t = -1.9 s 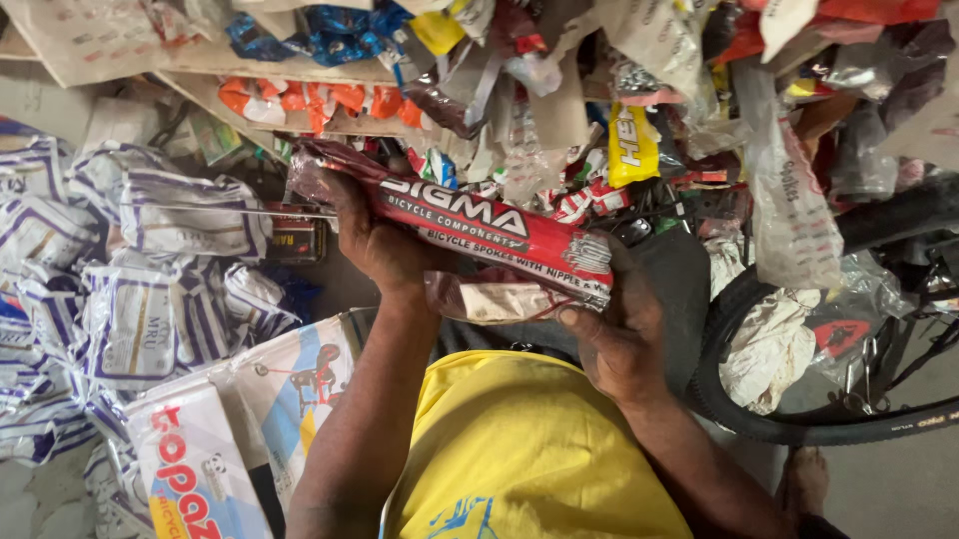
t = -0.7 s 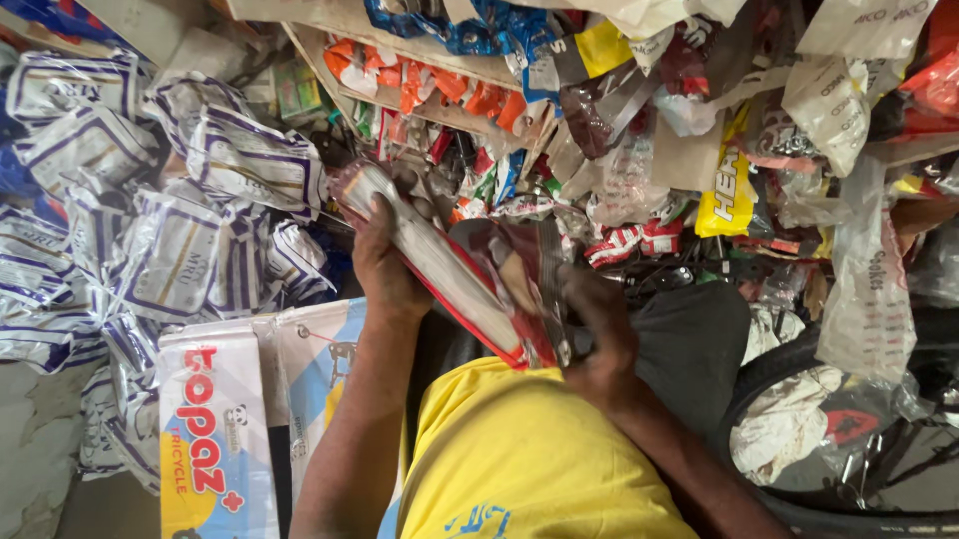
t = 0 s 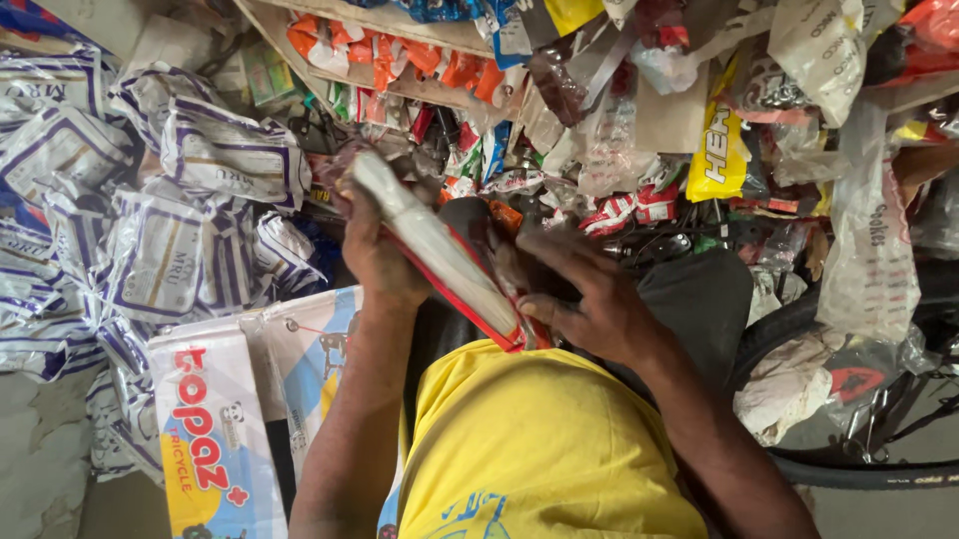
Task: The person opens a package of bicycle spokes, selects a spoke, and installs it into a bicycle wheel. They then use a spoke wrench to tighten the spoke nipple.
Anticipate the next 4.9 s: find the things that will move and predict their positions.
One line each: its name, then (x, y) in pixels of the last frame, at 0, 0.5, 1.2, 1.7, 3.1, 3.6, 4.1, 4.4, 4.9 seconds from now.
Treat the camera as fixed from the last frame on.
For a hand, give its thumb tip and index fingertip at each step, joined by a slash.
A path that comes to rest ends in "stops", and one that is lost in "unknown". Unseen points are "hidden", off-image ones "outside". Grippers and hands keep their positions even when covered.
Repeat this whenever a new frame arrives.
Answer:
red and clear Sigma spoke packet: (442, 258) (421, 247) (454, 258) (471, 259) (481, 256) (458, 278) (431, 243) (457, 247) (465, 283)
long thin metal spoke: hidden hidden hidden hidden hidden hidden (143, 217) (272, 217) (395, 219)
left hand: (350, 189)/(391, 168) (317, 200)/(346, 162) (325, 188)/(349, 161) (309, 184)/(334, 154) (447, 179)/(437, 184) (423, 244)/(422, 223) (262, 148)/(299, 136) (341, 182)/(363, 155) (441, 209)/(446, 204)
right hand: (522, 305)/(526, 242) (518, 255)/(524, 249) (611, 347)/(575, 336) (635, 342)/(616, 310) (531, 264)/(500, 272) (508, 285)/(497, 260) (514, 311)/(487, 281) (503, 317)/(488, 292) (485, 330)/(481, 317)

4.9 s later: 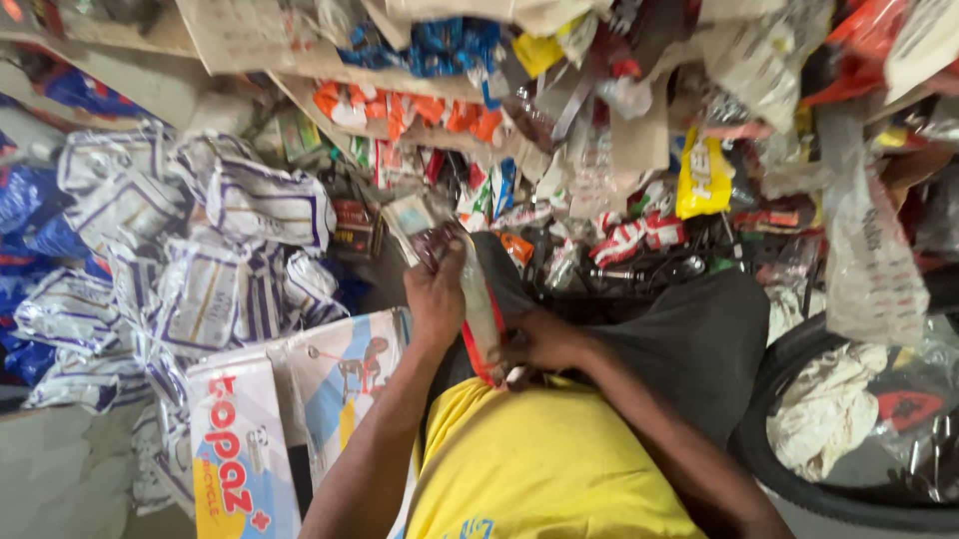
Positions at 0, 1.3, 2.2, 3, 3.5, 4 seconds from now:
red and clear Sigma spoke packet: (477, 307) (491, 301) (506, 301) (435, 327) (443, 345) (411, 357)
long thin metal spoke: (408, 247) (443, 215) (473, 213) (352, 267) (320, 304) (292, 336)
shiny silver metal spoke: hidden hidden hidden hidden (383, 208) (430, 277)
left hand: (450, 236)/(454, 232) (476, 220)/(491, 223) (497, 221)/(509, 224) (385, 283)/(391, 266) (338, 351)/(349, 355) (294, 375)/(275, 384)
right hand: (500, 354)/(496, 342) (503, 245)/(504, 249) (519, 252)/(522, 237) (377, 277)/(364, 266) (370, 172)/(367, 170) (414, 258)/(415, 263)

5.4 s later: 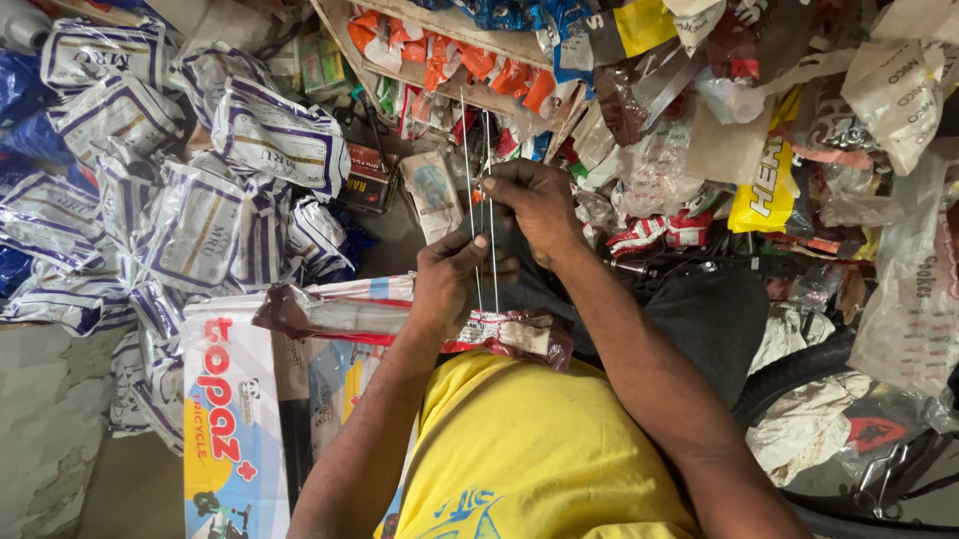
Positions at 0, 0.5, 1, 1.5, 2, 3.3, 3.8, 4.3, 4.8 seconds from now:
long thin metal spoke: (472, 210) (474, 212) (481, 206) (478, 208) (472, 217) (394, 305) (379, 263) (487, 237) (421, 264)
shiny silver metal spoke: (491, 213) (491, 219) (493, 220) (493, 222) (509, 213) (527, 200) (552, 247) (491, 241) (427, 269)
left hand: (482, 236)/(497, 229) (484, 235)/(498, 233) (491, 236)/(505, 231) (489, 238)/(501, 236) (482, 239)/(495, 239) (371, 338)/(368, 300) (364, 303)/(362, 297) (493, 270)/(504, 291) (402, 233)/(412, 215)
right hand: (488, 183)/(488, 179) (487, 192)/(485, 188) (490, 190)/(491, 186) (493, 194)/(491, 189) (510, 182)/(509, 181) (526, 174)/(520, 169) (543, 218)/(538, 215) (497, 206)/(500, 185) (479, 363)/(474, 318)

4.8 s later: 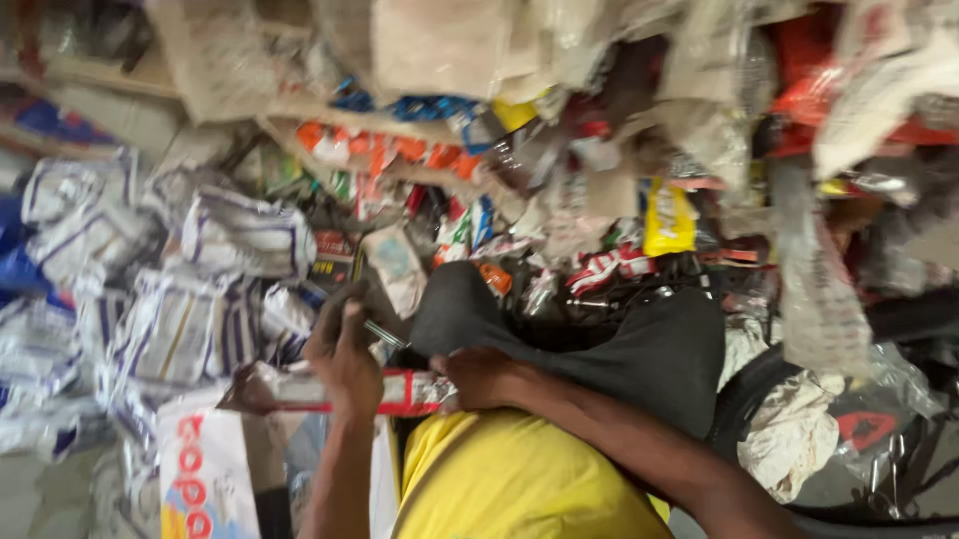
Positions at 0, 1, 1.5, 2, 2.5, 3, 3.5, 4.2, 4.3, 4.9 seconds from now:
red and clear Sigma spoke packet: (387, 392) (696, 304) outside outside outside outside hidden hidden hidden hidden
long thin metal spoke: (375, 329) (524, 311) (609, 301) (587, 270) (590, 292) (561, 277) (427, 328) (291, 389) (306, 396) (314, 389)
shiny silver metal spoke: (381, 332) (529, 314) (613, 303) (587, 274) (617, 302) (586, 288) (437, 326) (296, 389) (309, 397) (318, 388)
left hand: (352, 303)/(360, 286) (459, 292)/(467, 269) (592, 346)/(602, 337) (580, 323)/(596, 323) (581, 316)/(592, 343) (555, 321)/(562, 317) (430, 366)/(415, 357) (338, 457)/(298, 447) (336, 455)/(295, 445) (342, 443)/(303, 436)
right hand: (452, 418)/(443, 374) (707, 399)/(710, 357) (931, 407)/(956, 358) outside (626, 289)/(616, 271) (579, 298)/(565, 273) (421, 334)/(415, 338) (278, 388)/(281, 385) (288, 385)/(290, 385) (296, 380)/(308, 386)

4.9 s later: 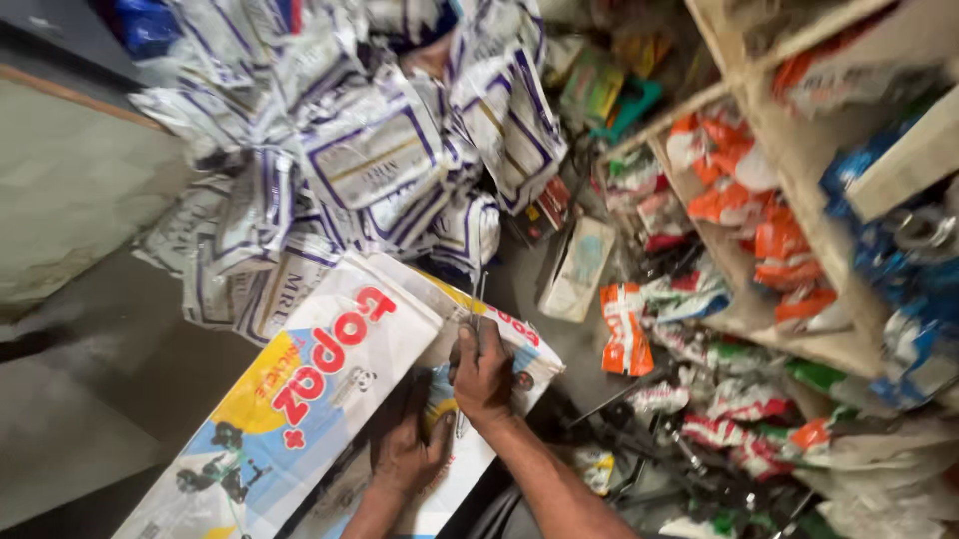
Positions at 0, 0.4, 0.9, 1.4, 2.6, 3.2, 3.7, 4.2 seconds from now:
long thin metal spoke: (469, 352) (434, 504) outside hidden hidden hidden hidden hidden
shiny silver metal spoke: (474, 355) (440, 508) outside hidden hidden hidden hidden hidden
left hand: (451, 417)/(422, 375) (460, 432)/(438, 407) outside unknown
right hand: (464, 333)/(462, 339) (514, 348)/(502, 347) unknown

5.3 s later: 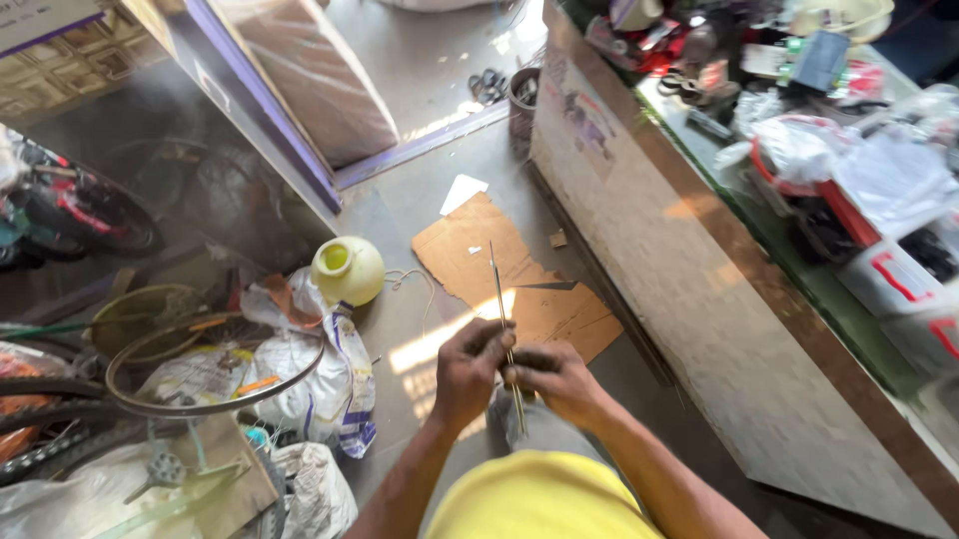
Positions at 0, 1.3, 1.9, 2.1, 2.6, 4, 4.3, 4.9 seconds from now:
long thin metal spoke: (505, 337) outside outside outside outside outside outside outside
shiny silver metal spoke: (508, 344) outside outside outside outside outside outside outside
left hand: (505, 339)/(508, 334) outside outside outside outside outside outside outside
right hand: (508, 366)/(502, 367) outside outside outside outside outside outside outside

